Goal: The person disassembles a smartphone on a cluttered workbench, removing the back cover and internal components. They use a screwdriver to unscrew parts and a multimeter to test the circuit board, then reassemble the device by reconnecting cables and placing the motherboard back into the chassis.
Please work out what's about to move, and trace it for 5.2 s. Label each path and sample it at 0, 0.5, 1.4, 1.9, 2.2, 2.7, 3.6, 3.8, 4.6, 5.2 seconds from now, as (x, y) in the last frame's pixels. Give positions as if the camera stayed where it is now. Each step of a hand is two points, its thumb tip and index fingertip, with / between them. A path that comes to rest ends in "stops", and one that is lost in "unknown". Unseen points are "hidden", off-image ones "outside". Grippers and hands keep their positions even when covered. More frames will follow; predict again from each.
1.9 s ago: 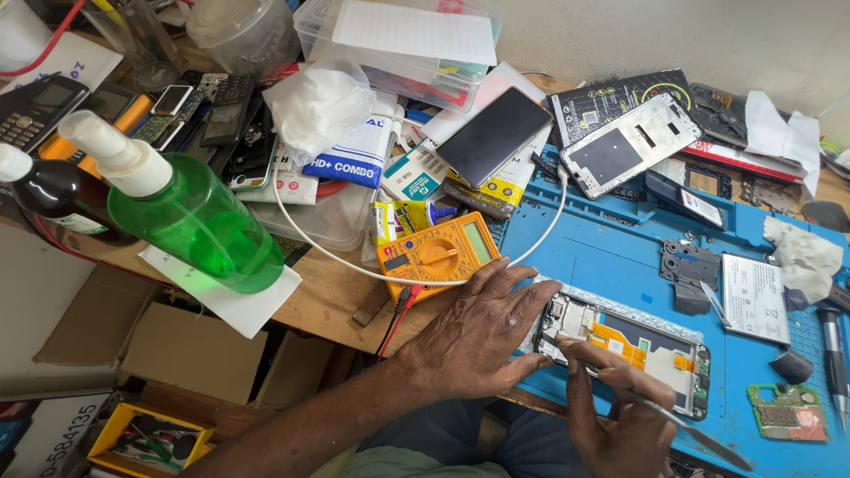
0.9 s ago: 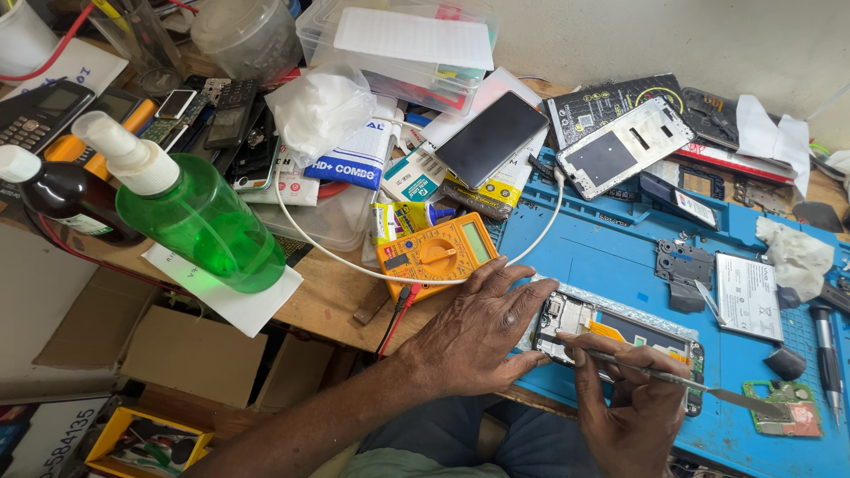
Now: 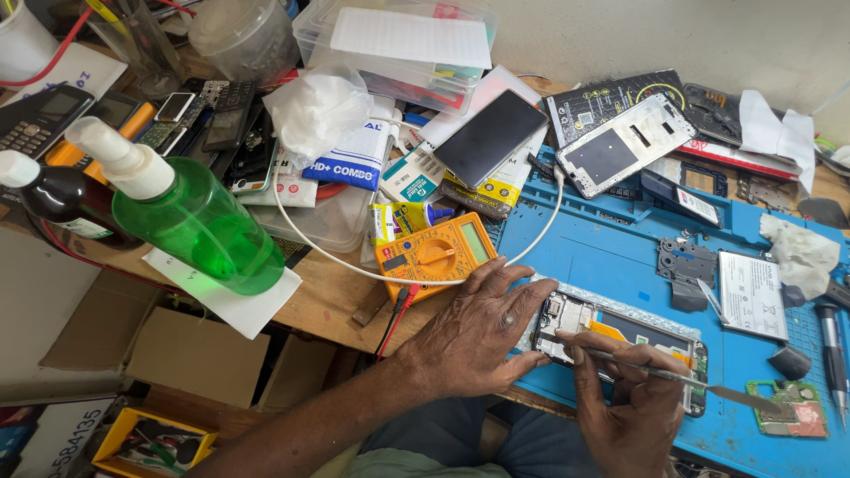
metal spatula pry tool: (668, 376) (668, 361) (666, 361) (669, 357) (673, 361) (673, 364) (672, 371) (676, 373) outside outside
left hand: (546, 363)/(549, 280) (545, 365)/(549, 281) (545, 364)/(549, 281) (544, 365)/(548, 282) (545, 365)/(549, 283) (546, 367)/(550, 283) (547, 366)/(550, 283) (548, 367)/(551, 284) (541, 368)/(552, 292) (537, 379)/(548, 292)
right hand: (581, 355)/(626, 344) (587, 352)/(632, 339) (583, 352)/(625, 339) (583, 351)/(626, 342) (587, 352)/(632, 343) (585, 355)/(631, 344) (585, 357)/(631, 347) (588, 357)/(634, 348) outside (792, 377)/(801, 349)

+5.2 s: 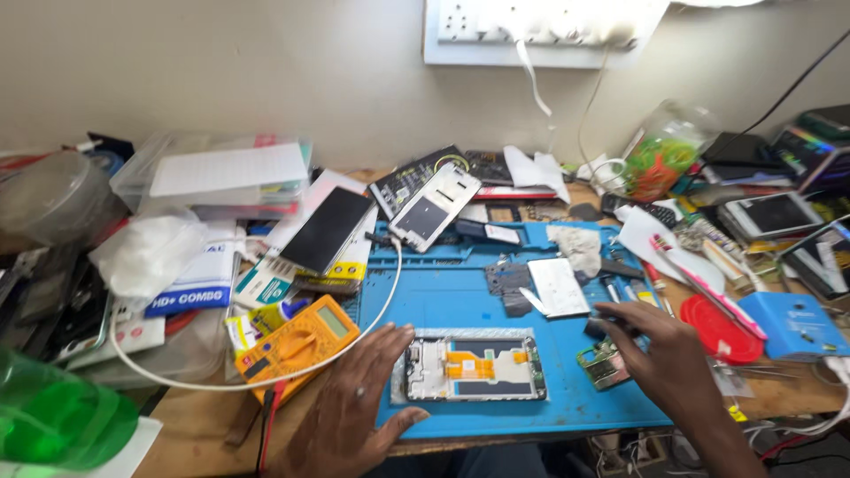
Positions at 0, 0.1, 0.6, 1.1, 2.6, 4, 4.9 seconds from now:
open smartphone chassis with orange flex cable: (474, 369) (474, 369) (482, 356) (482, 357) (526, 350) (502, 305) (489, 350)
left hand: (423, 412)/(407, 331) (425, 406)/(403, 329) (361, 350)/(354, 316) (374, 350)/(374, 320) (498, 309)/(497, 284) (472, 353)/(463, 337) (410, 335)/(408, 299)
right hand: (603, 333)/(601, 310) (591, 317)/(588, 296) (505, 395)/(489, 323) (513, 395)/(504, 321) (503, 341)/(499, 313) (528, 345)/(527, 323) (514, 387)/(493, 359)

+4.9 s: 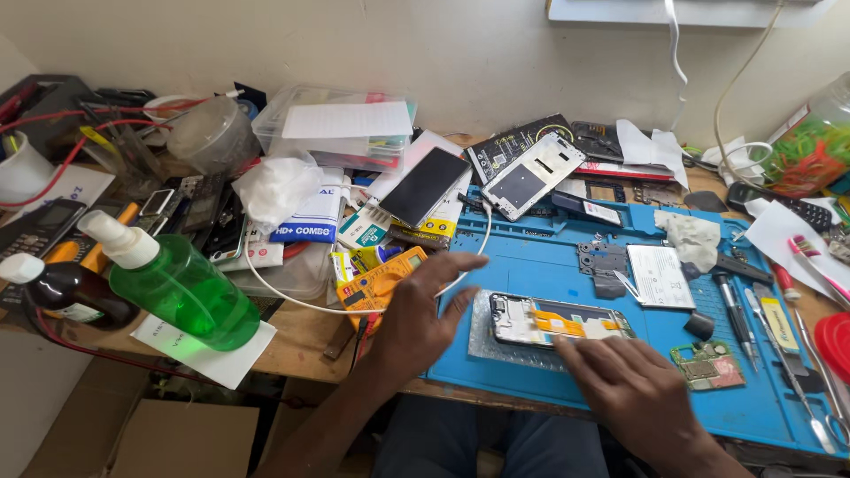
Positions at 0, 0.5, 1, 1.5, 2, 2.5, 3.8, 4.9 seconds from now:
green phone motherboard: (708, 366) (708, 366) (708, 366) (708, 366) (708, 366) (708, 366) (710, 353) (558, 302)
left hand: (483, 294)/(486, 259) (495, 346)/(493, 283) (497, 351)/(489, 279) (476, 350)/(465, 288) (465, 319)/(459, 290) (425, 212)/(428, 184) (548, 346)/(554, 315) (496, 348)/(489, 260)
right hand: (582, 367)/(563, 335) (642, 296)/(635, 279) (704, 263)/(708, 250) (752, 273)/(752, 263) (647, 261)/(640, 244) (683, 334)/(691, 315) (737, 360)/(761, 325) (580, 323)/(579, 308)

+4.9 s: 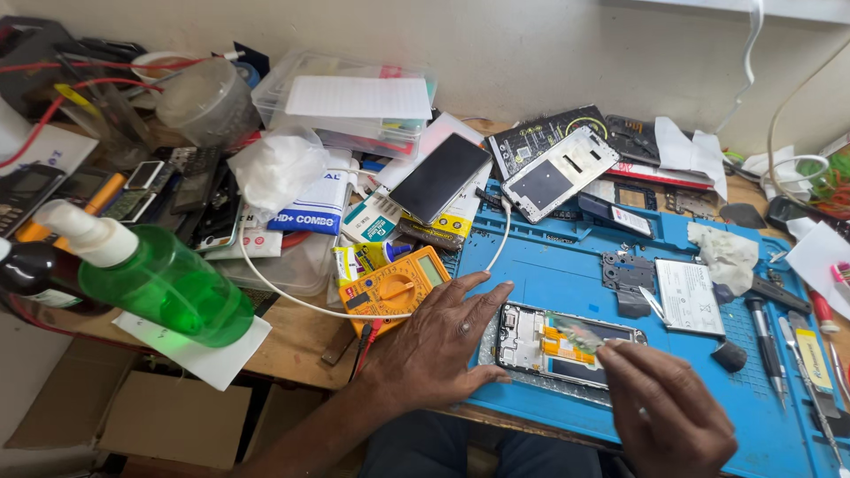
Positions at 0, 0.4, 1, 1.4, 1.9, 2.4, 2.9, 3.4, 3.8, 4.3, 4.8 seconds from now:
green phone motherboard: (580, 335) (641, 329) (528, 342) (526, 336) (521, 335) stops
left hand: (507, 381)/(506, 282) (532, 382)/(525, 329) (503, 366)/(498, 275) (502, 371)/(504, 283) (507, 368)/(504, 295) (507, 369)/(502, 299) (501, 367)/(502, 288) (507, 361)/(508, 308) (513, 352)/(509, 312) (514, 353)/(510, 315) (510, 365)/(509, 320)
right hand: (605, 361)/(607, 347) (670, 360)/(685, 354) (548, 378)/(544, 365) (538, 367)/(532, 352) (538, 376)/(529, 357) (539, 376)/(527, 358) (537, 375)/(524, 355) (534, 370)/(534, 345) (552, 367)/(552, 320) (575, 357)/(559, 312) (536, 378)/(538, 348)

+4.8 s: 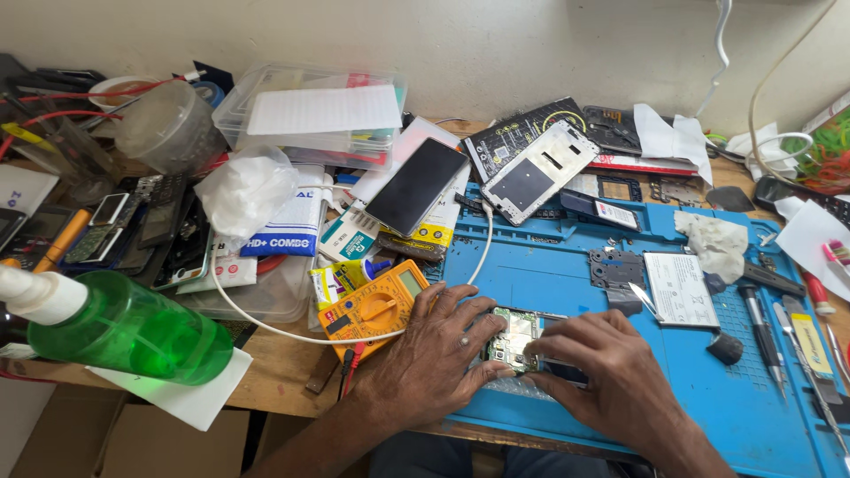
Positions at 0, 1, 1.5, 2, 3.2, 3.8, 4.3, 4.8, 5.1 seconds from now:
left hand: (505, 373)/(501, 325) (501, 372)/(497, 318) (490, 365)/(491, 320) (489, 370)/(489, 325) (462, 350)/(492, 322) (462, 361)/(500, 332) (461, 361)/(514, 346) (439, 345)/(481, 311) (458, 368)/(491, 330)
right hand: (535, 383)/(534, 351) (537, 377)/(535, 355) (534, 377)/(532, 358) (535, 380)/(528, 354) (536, 390)/(520, 353) (544, 386)/(541, 333) (549, 403)/(533, 363) (552, 396)/(547, 342) (529, 398)/(523, 330)

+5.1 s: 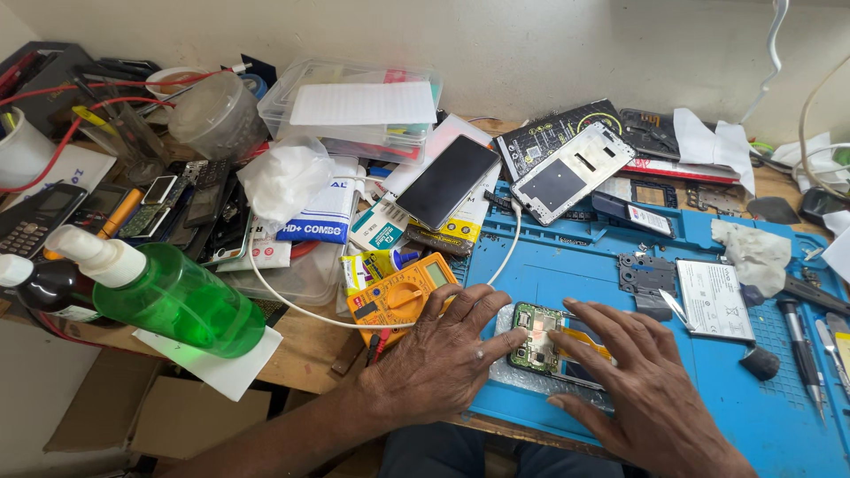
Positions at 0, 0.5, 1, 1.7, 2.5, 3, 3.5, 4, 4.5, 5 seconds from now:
open smartphone chassis with orange flex cable: (587, 351) (590, 351) (591, 350) (594, 355) (597, 356) (586, 368) stops
left hand: (486, 364)/(522, 330) (478, 355)/(512, 320) (475, 351)/(516, 324) (478, 340)/(525, 330) (499, 381)/(530, 346) (507, 377)/(537, 343) (515, 375)/(535, 341) (513, 374)/(533, 341) (510, 373)/(532, 341) (517, 374)/(534, 341)
right hand: (556, 401)/(554, 333) (543, 397)/(540, 333) (544, 399)/(542, 335) (543, 401)/(543, 339) (611, 400)/(603, 319) (584, 357)/(553, 324) (614, 362)/(606, 348) (645, 401)/(621, 377) (656, 404)/(646, 386) (616, 436)/(629, 352)

